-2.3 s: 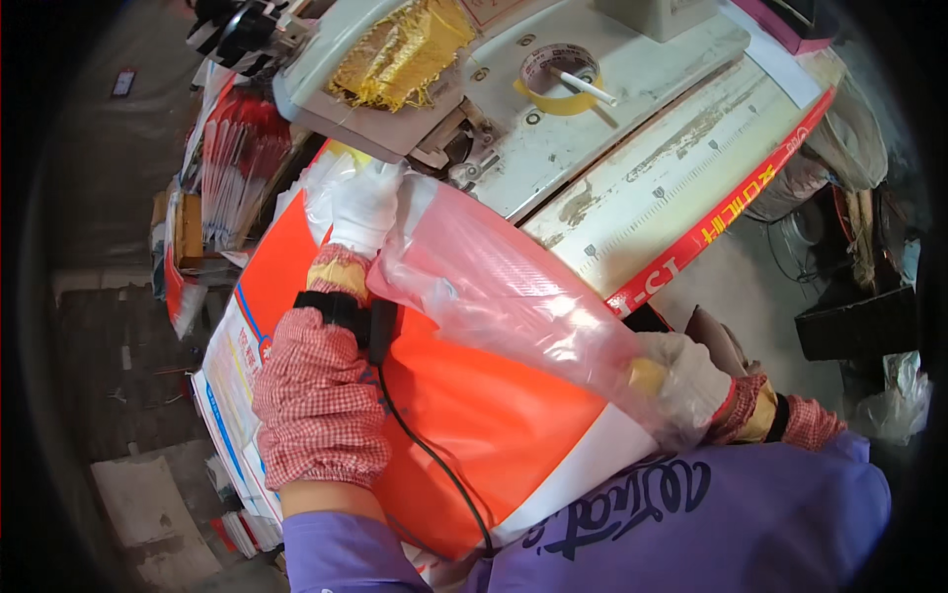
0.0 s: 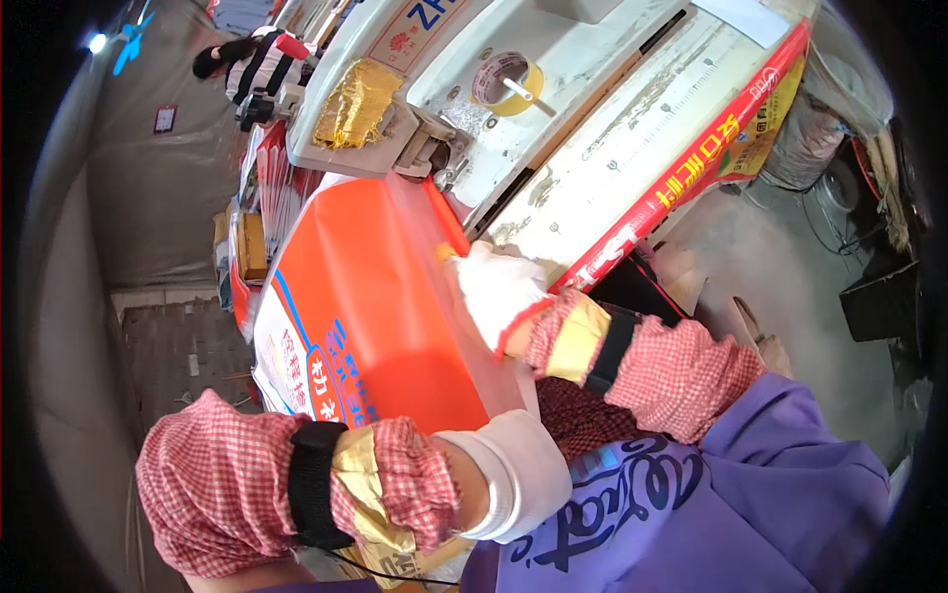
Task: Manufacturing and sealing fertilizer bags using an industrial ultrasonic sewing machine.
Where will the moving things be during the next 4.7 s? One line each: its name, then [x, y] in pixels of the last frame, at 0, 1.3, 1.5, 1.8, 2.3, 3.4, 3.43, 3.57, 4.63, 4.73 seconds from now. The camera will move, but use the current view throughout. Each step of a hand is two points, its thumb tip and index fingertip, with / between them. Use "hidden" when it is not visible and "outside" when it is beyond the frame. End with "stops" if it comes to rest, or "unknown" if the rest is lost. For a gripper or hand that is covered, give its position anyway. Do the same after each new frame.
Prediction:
orange and white fertilizer bag with clear liner: [370, 311] [348, 328] [320, 276] [336, 298] [356, 308] [271, 321] [272, 338] [295, 341] [348, 433] [370, 427]
left hand: [498, 504]/[498, 492] [528, 479]/[530, 467] [459, 386]/[464, 374] [301, 243]/[308, 235] [522, 464]/[514, 464] [238, 366]/[174, 327] [277, 388]/[213, 344] [352, 414]/[308, 378] [327, 318]/[326, 301] [351, 284]/[362, 289]
right hand: [475, 284]/[470, 266] [513, 257]/[504, 270] [454, 309]/[440, 325] [482, 297]/[465, 308] [504, 313]/[502, 306] [367, 328]/[370, 319] [362, 312]/[365, 306] [372, 239]/[376, 239] [394, 319]/[369, 290] [417, 356]/[387, 333]

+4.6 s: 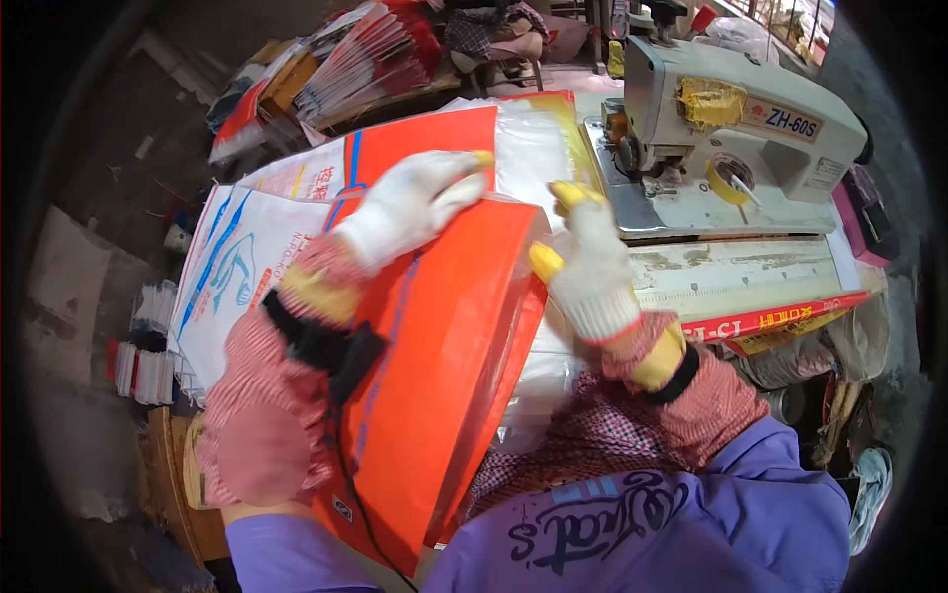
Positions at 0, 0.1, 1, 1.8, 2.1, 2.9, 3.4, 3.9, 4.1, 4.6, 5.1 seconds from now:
orange and white fertilizer bag with clear liner: [378, 334] [390, 343] [360, 344] [342, 356] [349, 365] [352, 499] [367, 476] [446, 492] stops
orange and white fertilizer bag with clear liner: [385, 151] [385, 151] [385, 151] [385, 151] [385, 151] [385, 151] [385, 151] [385, 151] [380, 264] [391, 261] [386, 252]
left hand: [472, 187]/[472, 171] [517, 183]/[499, 194] [299, 476]/[312, 458] [321, 486]/[342, 455] [359, 489]/[371, 467] [462, 552]/[468, 554] [451, 537]/[452, 538] [358, 464]/[344, 457] [462, 357]/[460, 333] [513, 338]/[505, 328] [507, 281]/[506, 267]
right hand: [546, 251]/[550, 205] [549, 304]/[552, 258] [510, 408]/[488, 400] [551, 234]/[533, 214] [559, 268]/[551, 233] [471, 408]/[450, 402] [466, 382]/[450, 381] [487, 440]/[469, 429] [532, 479]/[505, 471] [584, 403]/[563, 395] [620, 276]/[605, 267]

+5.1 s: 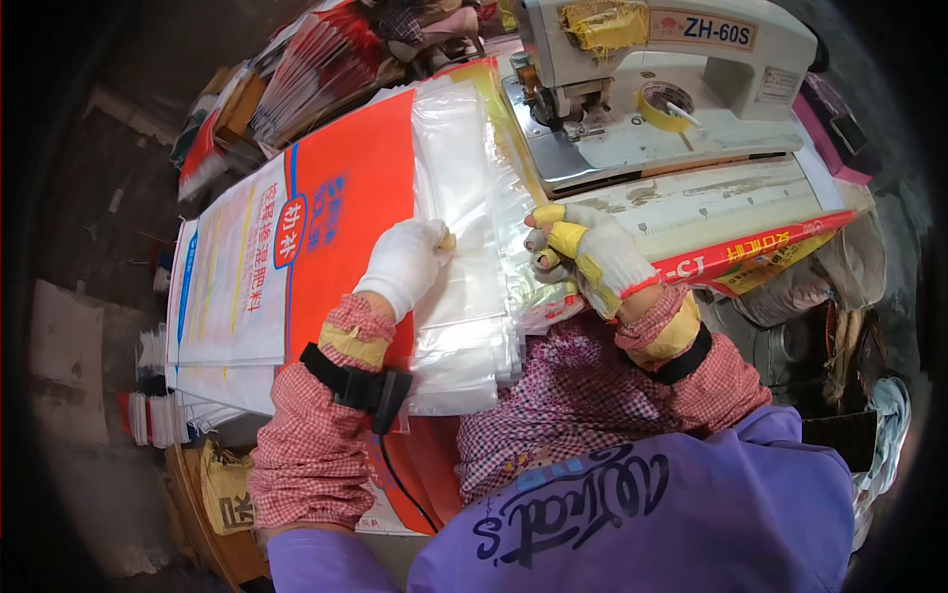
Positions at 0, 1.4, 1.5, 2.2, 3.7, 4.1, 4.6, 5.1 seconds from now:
orange and white fertilizer bag with clear liner: [326, 252] [306, 263] [306, 266] [330, 302] [376, 264] [359, 282] [439, 301] [446, 294]
left hand: [443, 256]/[440, 242] [404, 465]/[398, 459] [402, 474]/[395, 469] [387, 179]/[406, 159] outside outside [500, 105]/[507, 101] [509, 112]/[510, 109]
right hand: [547, 228]/[532, 222] [435, 185]/[429, 176] [426, 189]/[422, 181] [329, 241]/[329, 222] [566, 220]/[557, 177] [508, 261]/[504, 254] [638, 318]/[626, 308] [655, 310]/[645, 273]

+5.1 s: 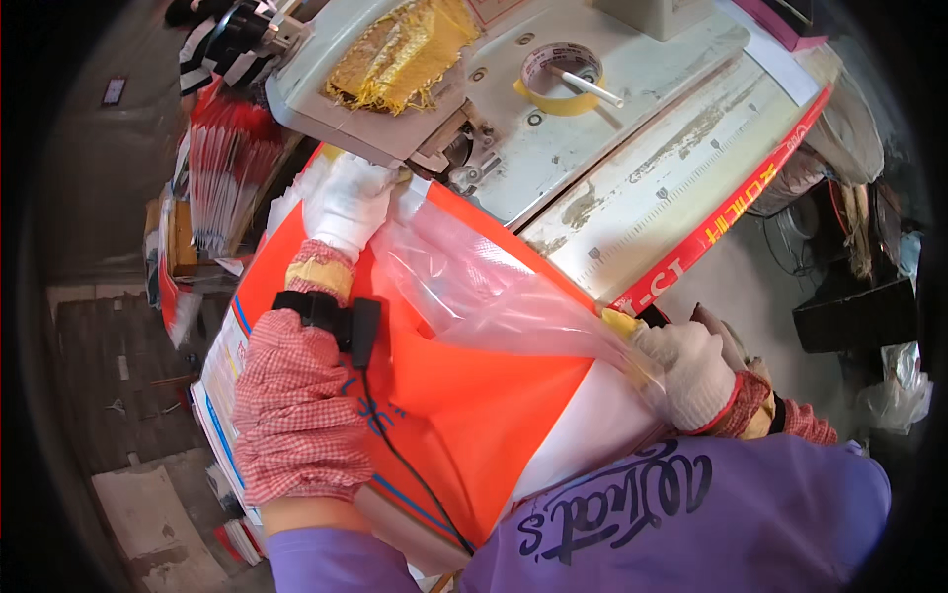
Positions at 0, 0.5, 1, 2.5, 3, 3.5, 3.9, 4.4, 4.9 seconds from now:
orange and white fertilizer bag with clear liner: [430, 385] [397, 367] [415, 353] [345, 358] [414, 341] [384, 379] [347, 342] [345, 333] [308, 286]
left hand: [389, 177]/[389, 169] [352, 147]/[352, 145] [413, 252]/[430, 223] outside [609, 531]/[599, 527] [570, 528]/[566, 518] [568, 491]/[558, 482] [495, 544]/[485, 539] [343, 538]/[317, 521]
right hand: [632, 356]/[609, 317] [557, 303]/[550, 285] [464, 215]/[463, 210] [441, 247]/[444, 238] [634, 293]/[648, 293] [498, 283]/[510, 234] [469, 254]/[475, 241] [464, 253]/[466, 242] [466, 219]/[472, 234]

